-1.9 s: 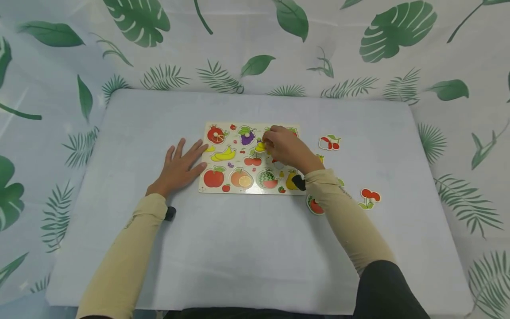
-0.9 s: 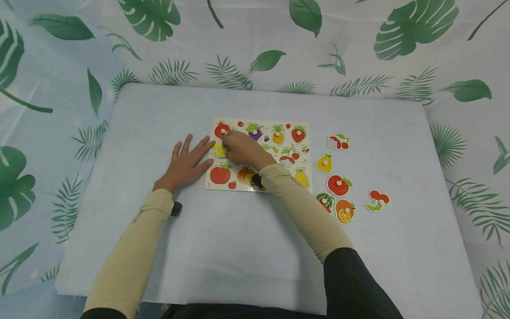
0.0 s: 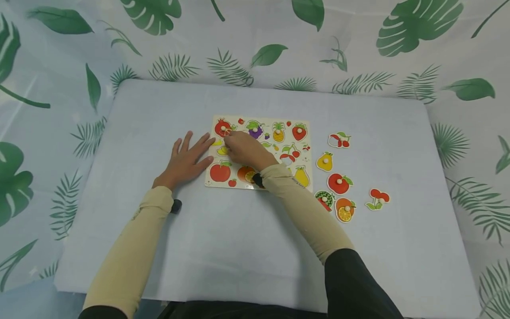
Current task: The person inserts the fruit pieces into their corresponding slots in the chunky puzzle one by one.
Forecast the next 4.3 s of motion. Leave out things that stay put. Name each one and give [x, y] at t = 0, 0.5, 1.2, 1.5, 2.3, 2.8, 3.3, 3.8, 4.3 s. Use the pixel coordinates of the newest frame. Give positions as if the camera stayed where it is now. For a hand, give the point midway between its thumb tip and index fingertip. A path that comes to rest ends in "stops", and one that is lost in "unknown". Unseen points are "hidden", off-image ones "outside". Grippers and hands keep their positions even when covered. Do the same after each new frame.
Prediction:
red cherry puzzle piece: [379, 198] [379, 198] [379, 198] [379, 198] [379, 198] [379, 198] [379, 198] [379, 198] [375, 188]
right hand: [236, 149] [235, 150] [246, 147] [263, 145] [346, 166] [386, 191] [389, 204] [387, 204] [384, 194]

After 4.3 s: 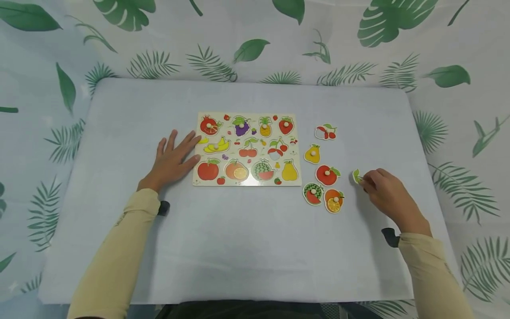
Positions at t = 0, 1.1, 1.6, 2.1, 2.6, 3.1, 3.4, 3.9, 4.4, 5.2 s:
red cherry puzzle piece: [360, 179] [280, 147] [251, 141] [246, 148] [245, 149] [245, 148] [245, 148] [248, 151] stops
right hand: [369, 184] [290, 147] [260, 139] [255, 146] [254, 148] [254, 149] [254, 149] [264, 146] [304, 147] [353, 144]

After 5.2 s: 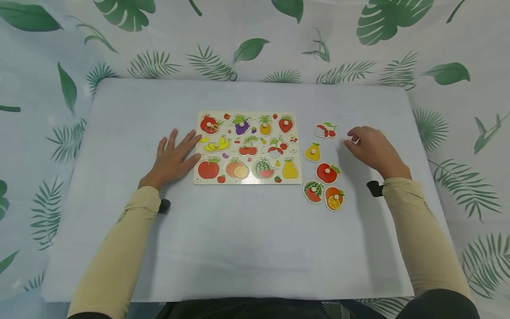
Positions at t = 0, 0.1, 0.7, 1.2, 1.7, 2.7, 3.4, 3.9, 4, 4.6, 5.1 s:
red and white lychee puzzle piece: [325, 131] [325, 131] [323, 131] [323, 130] [324, 130] [311, 134] [289, 146] [276, 156] stops
right hand: [352, 142] [350, 139] [333, 130] [332, 130] [333, 128] [322, 132] [300, 144] [287, 153] stops

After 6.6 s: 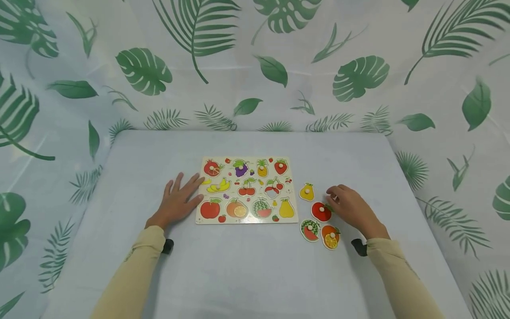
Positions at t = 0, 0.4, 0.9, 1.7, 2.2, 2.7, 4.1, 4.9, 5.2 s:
red apple puzzle piece: [322, 211] [320, 211] [318, 210] [300, 197] [256, 191] [222, 198] [207, 207] stops
right hand: [334, 198] [329, 211] [327, 210] [309, 197] [265, 192] [231, 197] [213, 203] [214, 205] [221, 207]

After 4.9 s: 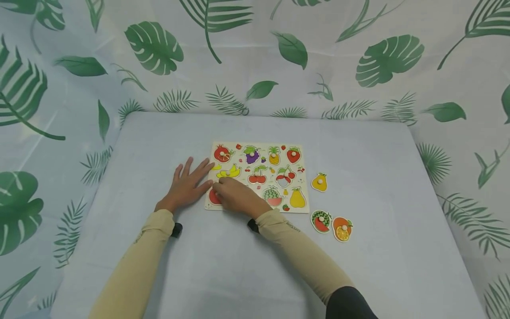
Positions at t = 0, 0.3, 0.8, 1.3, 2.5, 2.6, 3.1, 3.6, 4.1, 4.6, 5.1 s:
orange fruit puzzle piece: [342, 229] [342, 229] [342, 229] hidden [341, 228] [341, 228] [341, 227] [331, 211] [297, 196] [260, 190] [247, 192]
right hand: [225, 193] [231, 196] [263, 196] [304, 198] [348, 228] [348, 228] [350, 226] [342, 212] [310, 197] [272, 190] [259, 190]

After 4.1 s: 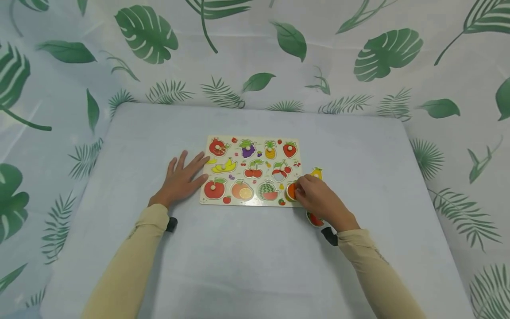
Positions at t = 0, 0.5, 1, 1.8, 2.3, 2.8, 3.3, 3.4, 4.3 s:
orange fruit puzzle piece: [293, 191] [256, 185] [243, 187] [238, 190] stops
right hand: [306, 192] [268, 186] [255, 185] [247, 188] [247, 189] [245, 189] [247, 190] [249, 189] [314, 191]

